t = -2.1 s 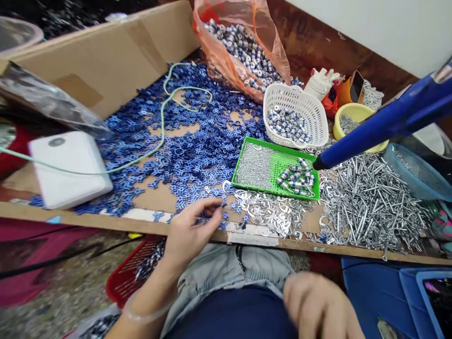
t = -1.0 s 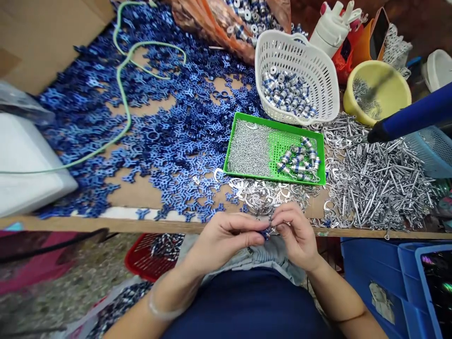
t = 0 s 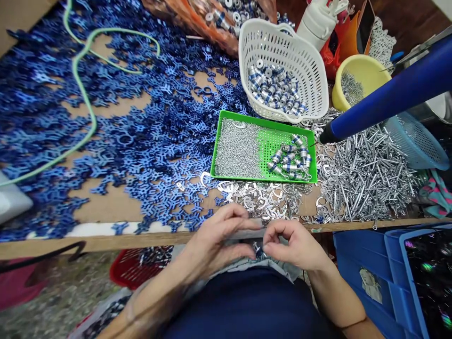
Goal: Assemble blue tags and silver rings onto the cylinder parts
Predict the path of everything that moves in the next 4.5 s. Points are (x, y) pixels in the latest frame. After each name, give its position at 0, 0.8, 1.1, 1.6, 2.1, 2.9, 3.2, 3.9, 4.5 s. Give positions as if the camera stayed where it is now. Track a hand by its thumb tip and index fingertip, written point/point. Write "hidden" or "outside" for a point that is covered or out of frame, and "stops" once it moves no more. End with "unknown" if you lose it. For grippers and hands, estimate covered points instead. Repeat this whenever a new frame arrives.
blue tag: (258, 251) (257, 221) (259, 220) (248, 215) (248, 217) (226, 215) (227, 232) (232, 246) (158, 219)
silver open ring: (260, 247) (277, 220) (266, 225) hidden hidden hidden (243, 226) (239, 238) hidden
left hand: (256, 253)/(261, 235) (252, 223)/(254, 219) (255, 224)/(255, 220) (245, 217)/(244, 215) (245, 222)/(245, 218) (220, 215)/(218, 211) (228, 234)/(226, 231) (229, 246)/(229, 241) (159, 221)/(148, 217)
right hand: (261, 250)/(264, 250) (281, 219)/(281, 213) (267, 233)/(265, 228) (282, 199)/(278, 197) (282, 197)/(281, 197) (241, 238)/(242, 231) (253, 222)/(250, 226) (254, 220)/(251, 210) (216, 190)/(209, 189)

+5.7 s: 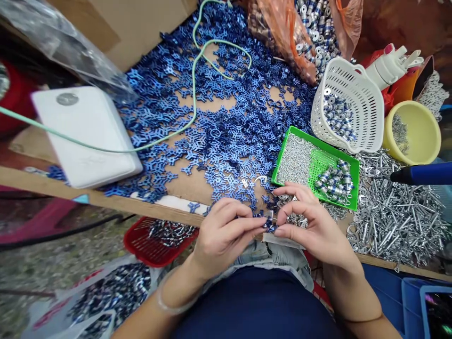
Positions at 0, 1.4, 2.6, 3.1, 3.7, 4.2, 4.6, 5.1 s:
blue tag: (269, 225) (293, 250) (302, 238) (301, 227) (299, 205) (308, 208) (306, 214) (304, 226)
silver open ring: (271, 219) (297, 247) (303, 234) (304, 223) (299, 197) (305, 197) (303, 201) (300, 209)
silver open ring: (273, 224) (300, 256) (310, 243) (307, 229) (297, 202) (303, 205) (301, 213) (300, 227)
silver and blue cylinder part: hidden hidden hidden hidden (341, 193) (314, 224) (317, 230) (319, 239)
left hand: (259, 224)/(266, 221) (293, 268)/(298, 239) (307, 248)/(304, 236) (306, 233)/(304, 224) (306, 209)/(298, 200) (314, 211)/(305, 199) (308, 219)/(306, 204) (308, 232)/(314, 215)
right hand: (273, 229)/(277, 228) (308, 262)/(297, 262) (311, 249)/(302, 245) (311, 234)/(313, 218) (347, 198)/(345, 194) (320, 244)/(329, 236) (325, 249)/(331, 244) (325, 255)/(330, 250)

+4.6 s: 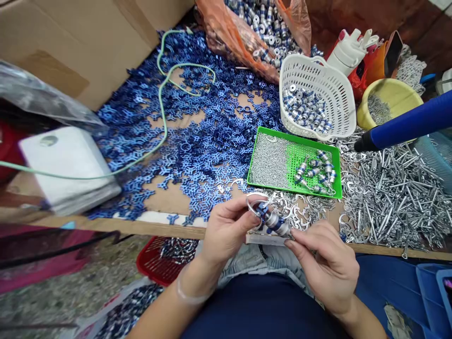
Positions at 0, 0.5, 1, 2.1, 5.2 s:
blue tag: (261, 209) (262, 222) (266, 224) (248, 197) hidden
silver open ring: (257, 197) (259, 205) (266, 216) hidden hidden
silver open ring: (253, 208) (254, 223) (257, 223) (242, 193) hidden
silver and blue cylinder part: (277, 223) (278, 232) (276, 232) (253, 205) hidden
left hand: (261, 214)/(263, 200) (265, 227)/(267, 209) (261, 220)/(270, 213) (243, 190)/(250, 195) unknown
right hand: (293, 242)/(290, 235) (292, 248)/(290, 242) (288, 245)/(286, 239) (268, 226)/(262, 228) unknown

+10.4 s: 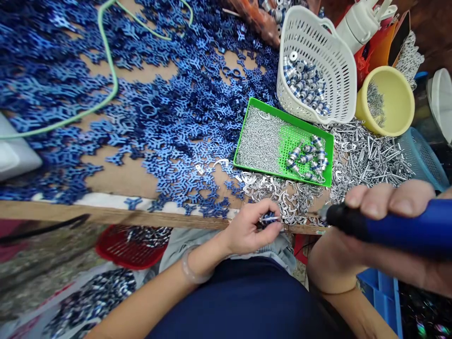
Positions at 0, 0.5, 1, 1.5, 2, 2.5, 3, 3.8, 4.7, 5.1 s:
blue electric screwdriver: (399, 226) (403, 151) (419, 127) stops
blue tag: (266, 219) (248, 211) hidden hidden hidden hidden hidden hidden hidden hidden
silver open ring: (272, 219) (253, 207) hidden hidden hidden hidden hidden hidden hidden hidden
silver and blue cylinder part: (267, 221) (250, 213) hidden hidden hidden hidden hidden hidden hidden hidden
blue tag: hidden hidden hidden hidden hidden (261, 222) (264, 234) (261, 241) (262, 241) (261, 245)
silver open ring: hidden hidden hidden hidden (296, 196) (273, 219) (272, 226) (268, 218) (276, 231) (268, 238)
left hand: (279, 225)/(277, 224) (263, 218)/(273, 209) unknown
right hand: (447, 235)/(392, 177) (377, 152)/(433, 138) (309, 199)/(308, 194) (277, 197)/(276, 194) (299, 199)/(298, 190) (281, 222)/(283, 218) (276, 228)/(278, 214) (273, 215)/(270, 216) (282, 226)/(274, 226) (278, 220)/(271, 214)

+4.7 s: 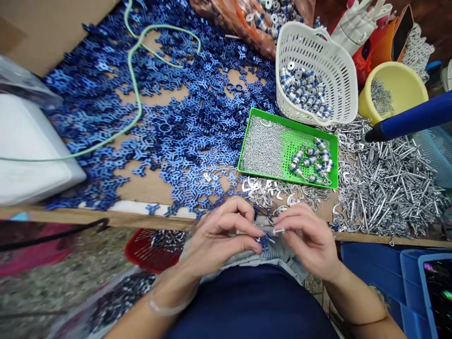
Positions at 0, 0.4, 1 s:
blue tag: (263, 242) (262, 246) (253, 239)
silver open ring: (277, 233) (270, 240) (259, 230)
left hand: (262, 244)/(261, 237) (262, 249)/(262, 241) (252, 241)/(252, 233)
right hand: (284, 228)/(275, 228) (281, 222)/(273, 217) (282, 196)/(281, 201)

